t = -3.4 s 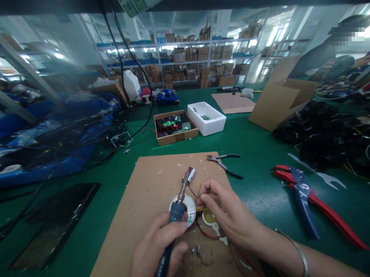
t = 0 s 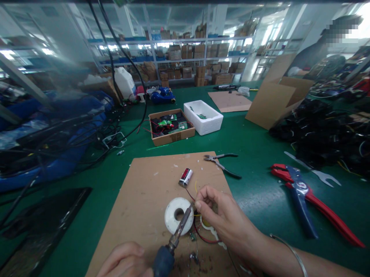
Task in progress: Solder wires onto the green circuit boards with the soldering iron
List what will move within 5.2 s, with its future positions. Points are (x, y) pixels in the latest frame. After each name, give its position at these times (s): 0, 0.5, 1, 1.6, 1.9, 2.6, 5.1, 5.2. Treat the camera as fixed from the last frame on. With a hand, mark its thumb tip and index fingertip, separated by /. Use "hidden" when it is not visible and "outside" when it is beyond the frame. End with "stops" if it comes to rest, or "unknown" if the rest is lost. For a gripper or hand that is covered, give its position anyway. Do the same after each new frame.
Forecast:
soldering iron with blue handle: hidden hidden (142, 226) (148, 215) (167, 201) (170, 205) hidden hidden
small green circuit board: hidden hidden hidden (212, 232) (203, 238) (192, 222) (184, 222) (184, 223)
thin yellow wire: (196, 192) (196, 192) (195, 195) (205, 196) (208, 198) hidden (196, 191) (196, 191)
right hand: (198, 204)/(197, 210) (197, 203)/(197, 210) (204, 204)/(204, 210) (204, 194)/(206, 201) (203, 188)/(206, 195) (196, 212)/(196, 217) (191, 218)/(190, 220) (191, 218)/(191, 220)

